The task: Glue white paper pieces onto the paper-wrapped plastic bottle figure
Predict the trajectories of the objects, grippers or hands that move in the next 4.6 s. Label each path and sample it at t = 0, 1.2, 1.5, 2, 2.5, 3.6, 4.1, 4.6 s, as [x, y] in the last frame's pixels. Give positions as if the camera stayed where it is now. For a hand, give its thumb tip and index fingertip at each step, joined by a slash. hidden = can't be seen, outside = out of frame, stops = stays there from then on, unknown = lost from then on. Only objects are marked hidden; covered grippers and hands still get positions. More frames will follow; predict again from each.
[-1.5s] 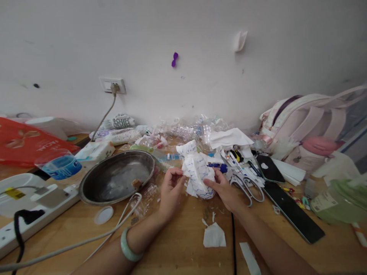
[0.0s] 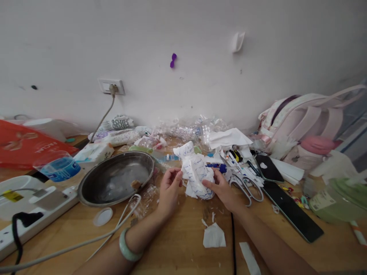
paper-wrapped bottle figure with blue pattern: [196, 172] [195, 172] [195, 172] [194, 173] [196, 172] [190, 163] stops
left hand: [183, 172]/[181, 172] [184, 172]/[182, 175] [185, 171]/[181, 175] [184, 172]/[179, 176] [182, 172]/[179, 174] [198, 184]/[190, 168] stops

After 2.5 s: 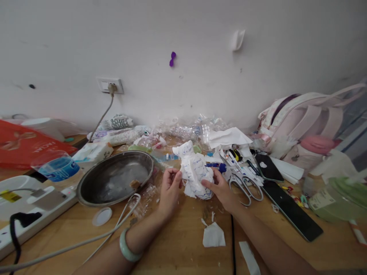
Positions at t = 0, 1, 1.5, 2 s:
paper-wrapped bottle figure with blue pattern: [195, 172] [190, 162] stops
left hand: [181, 172]/[179, 174] [198, 184]/[189, 168] stops

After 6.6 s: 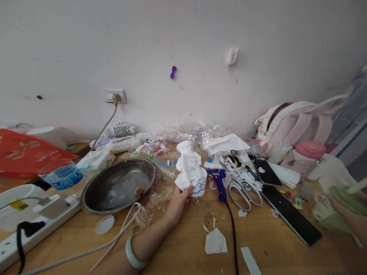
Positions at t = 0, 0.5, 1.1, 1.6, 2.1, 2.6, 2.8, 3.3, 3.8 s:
paper-wrapped bottle figure with blue pattern: [190, 170] [192, 169] [199, 173] [204, 175] stops
green lidded cup with straw: [323, 206] [338, 207] stops
left hand: [192, 184]/[189, 175] [195, 185]/[189, 173] [201, 196]/[194, 176] [202, 199]/[195, 178] [203, 200]/[196, 179] [202, 205]/[198, 181] stops

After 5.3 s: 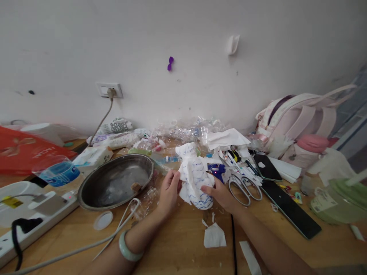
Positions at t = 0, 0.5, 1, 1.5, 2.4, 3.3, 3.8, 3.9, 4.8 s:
paper-wrapped bottle figure with blue pattern: [195, 176] [195, 177] [195, 178] [199, 171] [203, 167] [202, 168] [202, 167] stops
left hand: [182, 171]/[178, 182] [181, 175]/[179, 184] [181, 175]/[179, 185] [178, 175]/[181, 185] [191, 183]/[192, 190] [191, 182]/[190, 194] [188, 182]/[189, 193] [188, 181]/[187, 195] [194, 188]/[192, 196]
right hand: [200, 186]/[195, 175] [199, 191]/[197, 174] [199, 193]/[198, 173] [206, 181]/[201, 172] [209, 177]/[205, 170] [208, 179]/[204, 172] [208, 178]/[204, 171] [210, 177]/[205, 171] [210, 176]/[206, 172]

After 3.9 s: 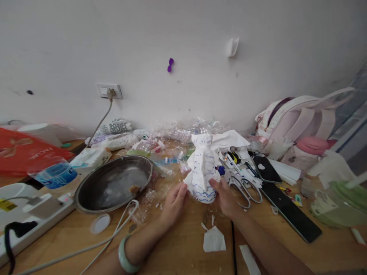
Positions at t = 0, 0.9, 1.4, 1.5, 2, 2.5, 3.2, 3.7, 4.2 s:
paper-wrapped bottle figure with blue pattern: [202, 169] [204, 168] [206, 167] [205, 167] [199, 171] [201, 170] [205, 170] [200, 169] [194, 170]
left hand: [187, 183]/[187, 197] [194, 190]/[192, 199] [189, 186]/[188, 196] [186, 183]/[186, 187] [186, 180]/[187, 184] [185, 179]/[186, 182] [197, 193]/[196, 179] [198, 195]/[198, 178] [196, 196]/[198, 179]
right hand: [209, 179]/[205, 172] [210, 178]/[206, 174] [212, 176]/[208, 172] [210, 177]/[208, 172] [204, 183]/[203, 174] [209, 177]/[204, 173] [215, 169]/[204, 170] [214, 173]/[202, 174] [210, 178]/[200, 171]

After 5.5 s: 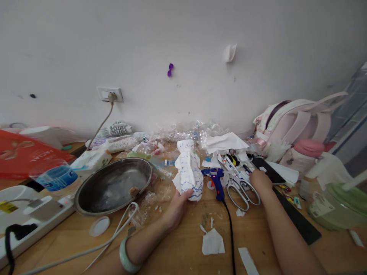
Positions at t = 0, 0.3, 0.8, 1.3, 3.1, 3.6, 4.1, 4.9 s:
dark teal marker pen: [249, 170] [247, 170] [247, 162] [247, 159] [218, 216] [214, 213] [225, 216] [217, 207]
left hand: [191, 188]/[191, 177] [192, 188]/[192, 177] [191, 186]/[193, 180] [190, 185]/[193, 181] [188, 182]/[194, 179] [189, 183]/[193, 182] [192, 185]/[191, 183] [190, 184]/[191, 186]
right hand: [251, 174]/[254, 175] [247, 171]/[247, 172] [247, 156]/[243, 159] [243, 158]/[244, 161] [203, 206]/[199, 202] [200, 202]/[196, 199] [206, 204]/[203, 203] [202, 200]/[198, 199]

